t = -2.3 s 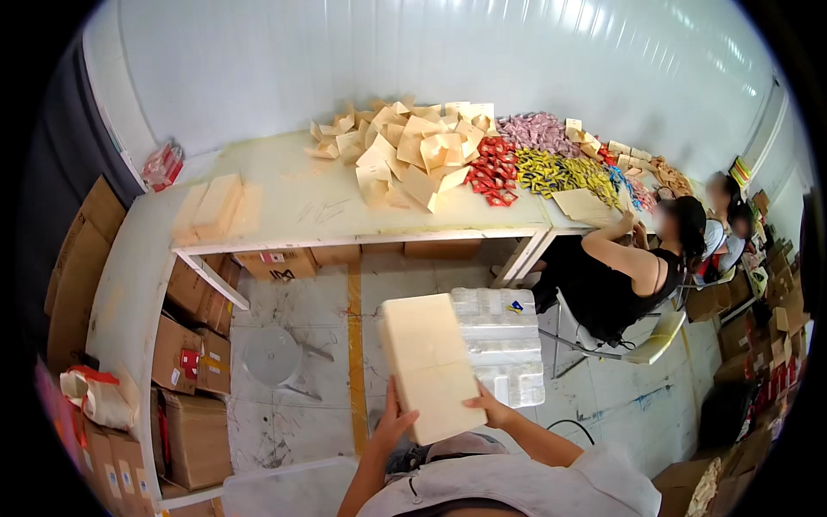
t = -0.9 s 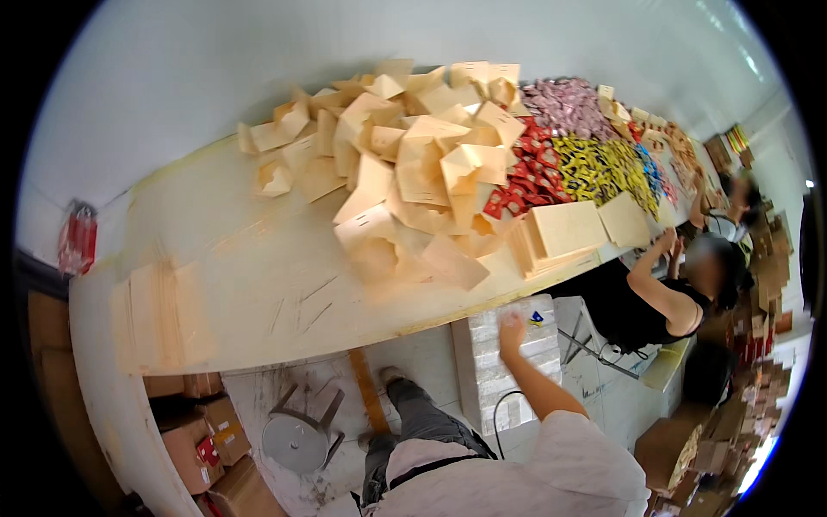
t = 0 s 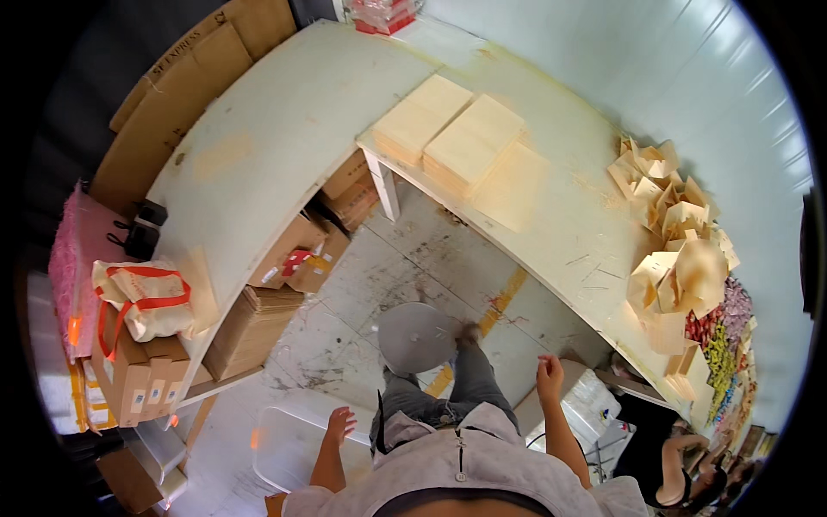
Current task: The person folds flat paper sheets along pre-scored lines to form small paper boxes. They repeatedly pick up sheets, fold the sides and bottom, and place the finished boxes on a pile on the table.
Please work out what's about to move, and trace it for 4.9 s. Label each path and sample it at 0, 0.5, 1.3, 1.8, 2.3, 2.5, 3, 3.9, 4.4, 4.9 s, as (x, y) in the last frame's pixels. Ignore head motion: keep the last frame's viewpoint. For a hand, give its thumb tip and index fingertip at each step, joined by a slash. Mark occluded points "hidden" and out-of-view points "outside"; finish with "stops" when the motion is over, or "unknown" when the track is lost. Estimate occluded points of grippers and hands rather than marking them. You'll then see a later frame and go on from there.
bundle of flat cream box blanks: (473, 142) (473, 142) (473, 142) (473, 146) (483, 153) (491, 167) (509, 182) (508, 207) (495, 241) (485, 265)
thin yellow rubber band: hidden hidden hidden (471, 151) (484, 152) (492, 168) (512, 189) (508, 227) (554, 247) (559, 252)
left hand: (349, 411)/(348, 408) (412, 391)/(411, 389) (466, 174)/(456, 158) (463, 168)/(441, 126) (467, 170)/(455, 137) (459, 185)/(455, 159) (466, 183)/(465, 165) (482, 231)/(481, 209) (453, 250)/(473, 240) (448, 266)/(465, 258)
right hand: (540, 366)/(540, 360) (539, 277)/(542, 272) (527, 278)/(536, 276) (527, 248)/(534, 252) (486, 177)/(491, 174) (497, 195)/(503, 188) (513, 223)/(518, 208) (513, 234)/(520, 225) (560, 251)/(569, 256) (558, 250)/(571, 254)

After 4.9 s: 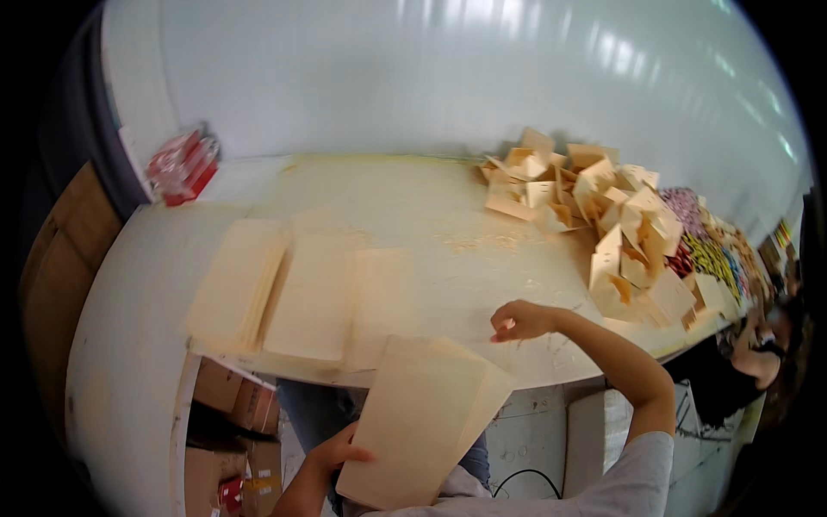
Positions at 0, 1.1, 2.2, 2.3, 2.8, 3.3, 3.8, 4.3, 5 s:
bundle of flat cream box blanks: (420, 420) (398, 303) (409, 343) stops
cream paper box blank: hidden hidden (410, 222) (406, 216) (383, 229) (392, 233) (391, 231) (433, 257) (457, 298)
thin yellow rubber band: (495, 336) hidden hidden hidden (439, 219) stops
left hand: (374, 456)/(390, 425) (383, 318)/(355, 288) (418, 272)/(421, 256) (417, 265)/(419, 256) (407, 274)/(414, 265) (417, 302)/(426, 293) (412, 296)/(419, 286) (428, 341)/(436, 334) (420, 298)/(430, 282)
right hand: (493, 337)/(512, 329) (424, 321)/(434, 307) (454, 237)/(451, 229) (460, 241)/(461, 229) (429, 295)/(436, 265) (442, 291)/(442, 273) (446, 286)/(442, 275) (469, 272)/(473, 241) (431, 288)/(441, 256)

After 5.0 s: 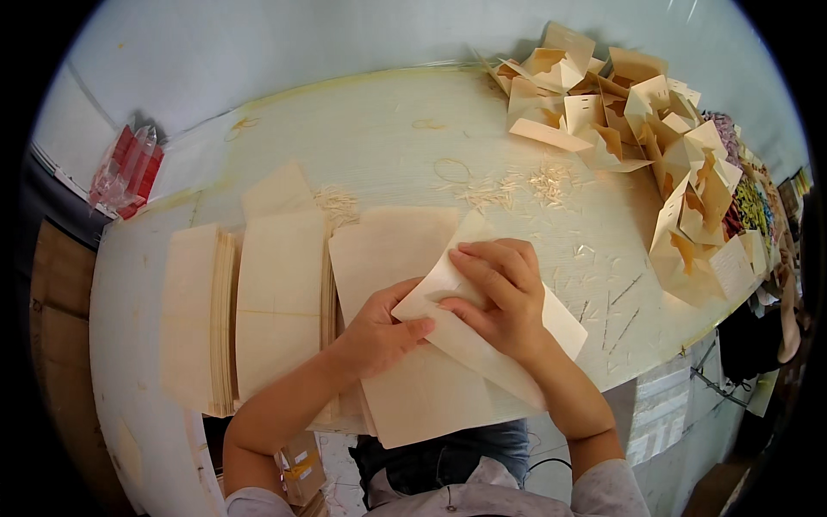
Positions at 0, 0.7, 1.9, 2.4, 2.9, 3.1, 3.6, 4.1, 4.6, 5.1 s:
cream paper box blank: (491, 317) (491, 318) (484, 325) (493, 318) (497, 308) (481, 284) (421, 313) (455, 396) (433, 362) (432, 362)
left hand: (434, 321)/(446, 281) (429, 324)/(444, 282) (435, 328)/(448, 281) (438, 318)/(445, 269) (416, 304)/(421, 261) (376, 274)/(384, 228) (403, 331)/(405, 270) (404, 389)/(406, 347) (420, 382)/(407, 351) (416, 413)/(402, 379)
right hand: (448, 303)/(460, 256) (448, 300)/(458, 262) (449, 301)/(461, 275) (475, 277)/(471, 266) (508, 264)/(509, 247) (512, 287)/(527, 235) (421, 324)/(454, 261) (495, 388)/(512, 327) (436, 468)/(441, 432) (423, 428)/(456, 379)

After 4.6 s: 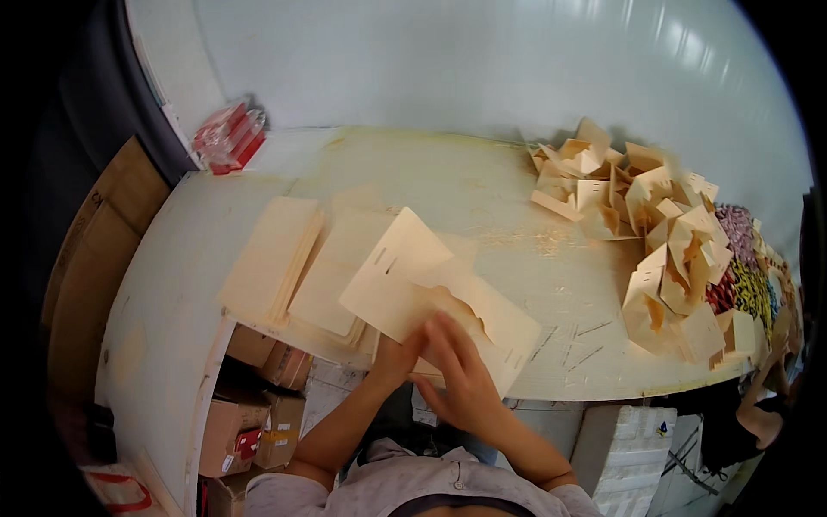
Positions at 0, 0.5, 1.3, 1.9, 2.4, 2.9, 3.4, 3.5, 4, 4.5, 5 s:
cream paper box blank: (439, 304) (438, 309) (410, 340) (389, 345) (402, 338) (407, 336) (418, 340) (418, 343) (405, 356) (413, 343) (436, 325)
left hand: (427, 326)/(424, 308) (418, 342)/(416, 318) (367, 351)/(378, 337) (343, 309)/(399, 306) (349, 281)/(426, 286) (368, 291)/(420, 289) (381, 312)/(405, 306) (384, 314)/(406, 304) (401, 309)/(424, 278) (387, 295)/(420, 284) (373, 315)/(387, 294)
right hand: (420, 374)/(434, 324) (418, 357)/(450, 319) (388, 383)/(412, 360) (384, 392)/(402, 365) (388, 396)/(400, 355) (403, 358)/(413, 349) (413, 366)/(417, 363) (415, 367)/(419, 364) (397, 376)/(400, 368) (406, 358)/(413, 344) (386, 330)/(394, 327)

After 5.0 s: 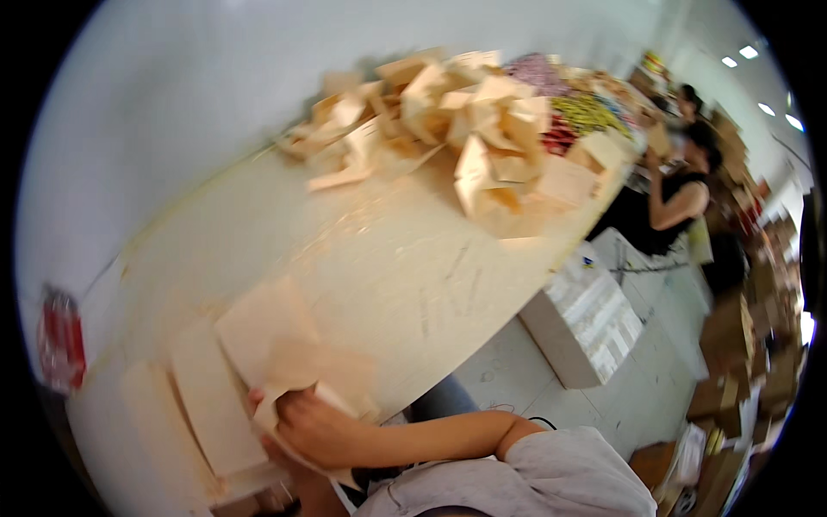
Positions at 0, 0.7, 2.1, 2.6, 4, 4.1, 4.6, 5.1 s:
cream paper box blank: (317, 394) (299, 417) (277, 416) (277, 414) (253, 450) (257, 452) (247, 459) (244, 467)
left hand: (263, 439)/(257, 400) (254, 427)/(260, 387) (248, 428)/(256, 367) (247, 445)/(228, 383) (196, 422)/(210, 409) (197, 427)/(209, 412) (197, 450)/(185, 425) (185, 440)/(177, 430)
right hand: (285, 439)/(287, 429) (322, 492)/(282, 455) (293, 473)/(276, 433) (303, 481)/(269, 459) (296, 470)/(296, 453) (297, 470)/(299, 452) (299, 464)/(313, 463) (300, 471)/(308, 467)

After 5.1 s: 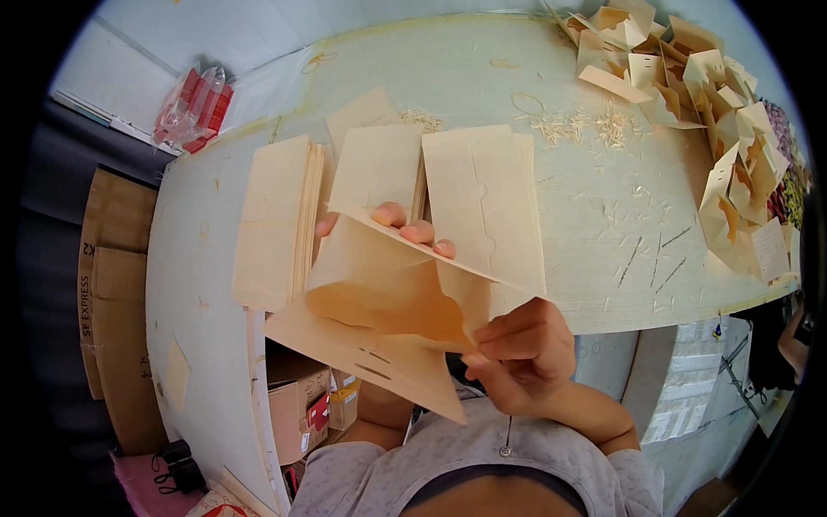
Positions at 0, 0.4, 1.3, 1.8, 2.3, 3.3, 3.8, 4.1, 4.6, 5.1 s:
cream paper box blank: (401, 308) (388, 281) (505, 317) (528, 325) (529, 307) (567, 316) (767, 226) (752, 219) stops
cream paper box blank: hidden hidden hidden hidden hidden hidden hidden hidden (481, 235) (459, 221)
left hand: (329, 237)/(330, 221) (340, 245)/(352, 215) (489, 357)/(480, 247) (494, 305)/(505, 267) (474, 255)/(478, 261) (526, 268)/(537, 267) (490, 284)/(498, 254) (456, 293)/(463, 275) (439, 297)/(423, 269) (483, 308)/(486, 270)
right hand: (471, 347)/(489, 348) (557, 324)/(555, 315) (519, 338)/(533, 320) (540, 314)/(552, 303) (577, 289)/(586, 279) (609, 308)/(592, 308) (752, 231)/(775, 235) (582, 279)/(603, 249) (506, 293)/(533, 247) (510, 342)/(531, 296)

